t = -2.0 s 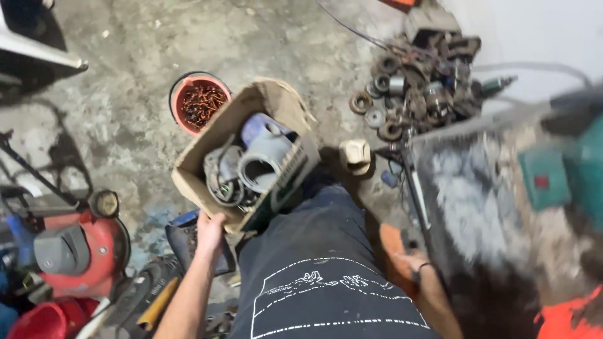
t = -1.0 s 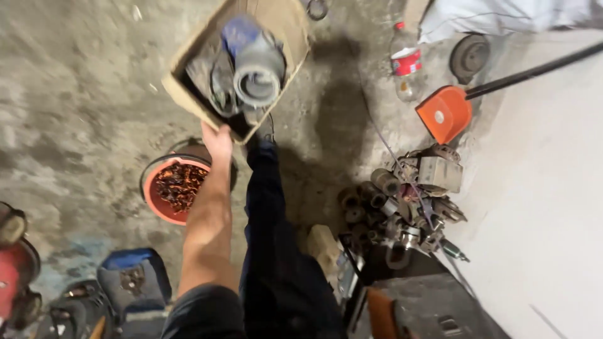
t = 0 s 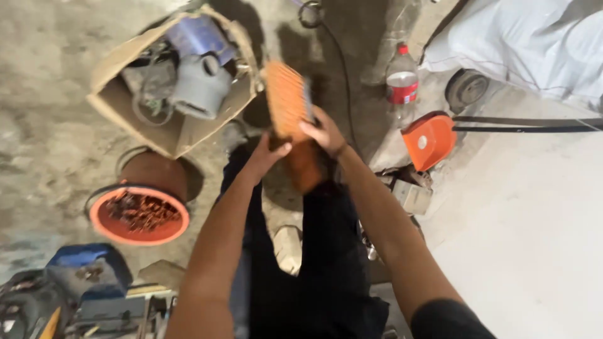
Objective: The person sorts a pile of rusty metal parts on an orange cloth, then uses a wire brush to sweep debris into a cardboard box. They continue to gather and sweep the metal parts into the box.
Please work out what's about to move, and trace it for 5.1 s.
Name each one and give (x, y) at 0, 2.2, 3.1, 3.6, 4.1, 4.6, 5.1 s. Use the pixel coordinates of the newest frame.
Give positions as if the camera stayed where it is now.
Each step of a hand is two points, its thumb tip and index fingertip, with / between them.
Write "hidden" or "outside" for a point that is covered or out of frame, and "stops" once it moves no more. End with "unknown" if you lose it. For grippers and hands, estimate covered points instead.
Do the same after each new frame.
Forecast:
orange brush head: (287, 104) (254, 74) stops
left hand: (289, 153)/(279, 134) outside outside outside outside outside outside

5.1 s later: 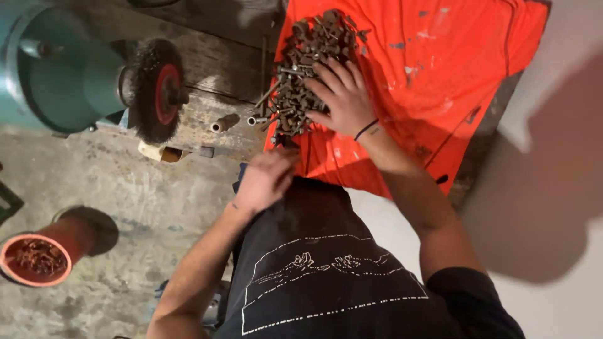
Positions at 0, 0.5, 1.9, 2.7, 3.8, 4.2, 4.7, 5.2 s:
pile of rusty bolts and nuts: (313, 68) (318, 62) (344, 74) (346, 74) (338, 82) stops
thin rusty metal rod: (264, 68) (264, 68) (264, 68) (282, 85) (251, 86) stops
left hand: (292, 178)/(299, 161) (315, 122)/(295, 80) (294, 176)/(307, 161) (289, 149)/(301, 132) (272, 160)/(279, 143) (275, 189)/(288, 180) (266, 194)/(277, 187) (261, 191)/(271, 189)
right hand: (307, 116)/(308, 82) (304, 104)/(311, 69) (291, 104)/(299, 72) (310, 132)/(313, 106) (361, 130)/(361, 113) (278, 146)/(281, 118) (346, 125)/(348, 112) (338, 125)/(350, 98)

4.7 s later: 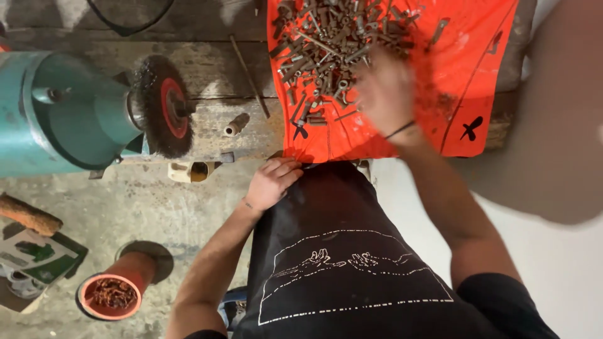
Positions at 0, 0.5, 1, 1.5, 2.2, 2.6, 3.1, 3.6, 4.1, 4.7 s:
pile of rusty bolts and nuts: (337, 45) (337, 45) (342, 51) (345, 51) (358, 41) (343, 49) (349, 43) (354, 46) (359, 45) (365, 46)
left hand: (291, 181)/(299, 172) (285, 181)/(294, 176) (283, 181)/(291, 178) (283, 181)/(291, 178) (284, 179)/(290, 179) (279, 178)/(286, 176) (274, 179)/(284, 176) (276, 176)/(285, 175) (281, 175)/(288, 174) (285, 177)/(295, 175)
right hand: (353, 90)/(351, 76) (345, 93)/(350, 61) (311, 90)/(319, 47) (308, 46)/(316, 18) (276, 42)/outside (343, 57)/(361, 17) (344, 86)/(360, 50) (351, 80)/(368, 46) (399, 84)/(418, 53) (419, 88)/(432, 55)

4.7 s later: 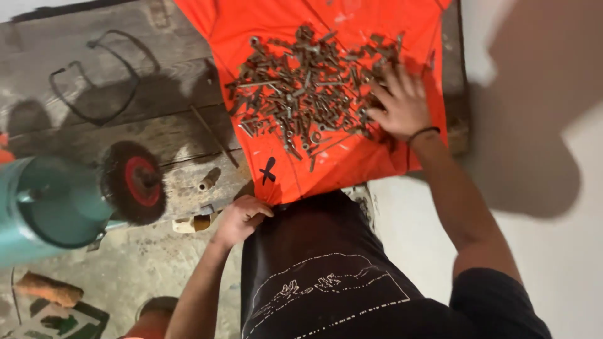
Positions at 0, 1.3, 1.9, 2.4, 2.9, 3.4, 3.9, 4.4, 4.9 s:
pile of rusty bolts and nuts: (309, 89) (318, 91) (327, 87) (335, 86) (337, 82) (333, 83) (324, 84) (328, 79) (322, 84)
left hand: (260, 219)/(268, 215) (305, 134)/(298, 115) (333, 104)/(325, 85) (311, 84)/(287, 53) (285, 88)/(260, 57) (269, 83)/(259, 63) (219, 76)/(209, 72) (286, 138)/(281, 129) (291, 165)/(281, 148)
right hand: (366, 115)/(370, 85) (336, 82)/(329, 46) (407, 105)/(412, 76) (373, 113)/(380, 77) (356, 139)/(351, 101) (350, 124)/(344, 100) (334, 122)/(329, 101) (300, 132)/(278, 100) (279, 128)/(264, 104)

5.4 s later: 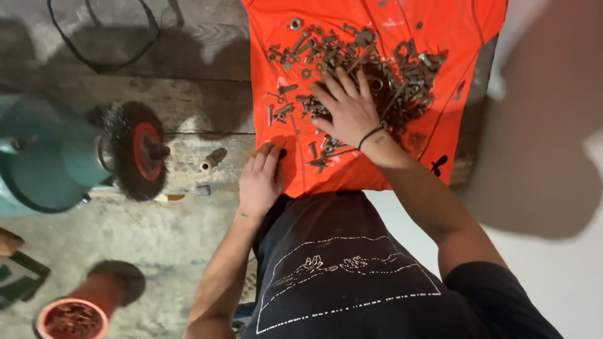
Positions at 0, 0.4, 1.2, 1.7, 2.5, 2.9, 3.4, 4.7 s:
left hand: (279, 168)/(278, 146) (266, 174)/(264, 163) (257, 183)/(258, 169) (257, 183)/(258, 168) (283, 146)/(277, 131) (335, 124)/(318, 91) (300, 127)/(284, 97) (290, 123)/(275, 93)
right hand: (312, 122)/(312, 85) (279, 139)/(281, 99) (273, 148)/(279, 112) (307, 165)/(307, 137) (383, 141)/(390, 117) (397, 127)/(401, 109) (408, 125)/(412, 108) (338, 124)/(343, 96)

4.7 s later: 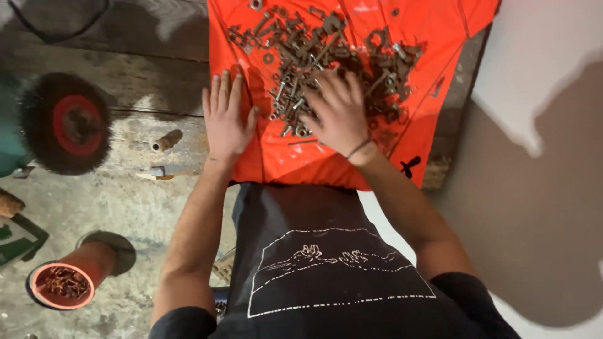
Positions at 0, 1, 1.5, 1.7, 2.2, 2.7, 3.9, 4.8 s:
pile of rusty bolts and nuts: (334, 75) (350, 68) (342, 70) (341, 75) (348, 75) (343, 75) (343, 75) hidden
small white fitting: hidden hidden hidden hidden hidden hidden (245, 272) outside
left hand: (255, 108)/(238, 75) (233, 87)/(212, 56) (233, 86)/(212, 55) (248, 75)/(232, 37) (315, 119)/(325, 85) (221, 143)/(212, 119) (246, 278)/(244, 270) (161, 280)/(175, 272)
right hand: (303, 113)/(309, 83) (269, 93)/(271, 54) (319, 124)/(325, 84) (340, 126)/(352, 89) (374, 123)/(377, 103) (381, 111)/(381, 100) (244, 284)/(233, 263) outside

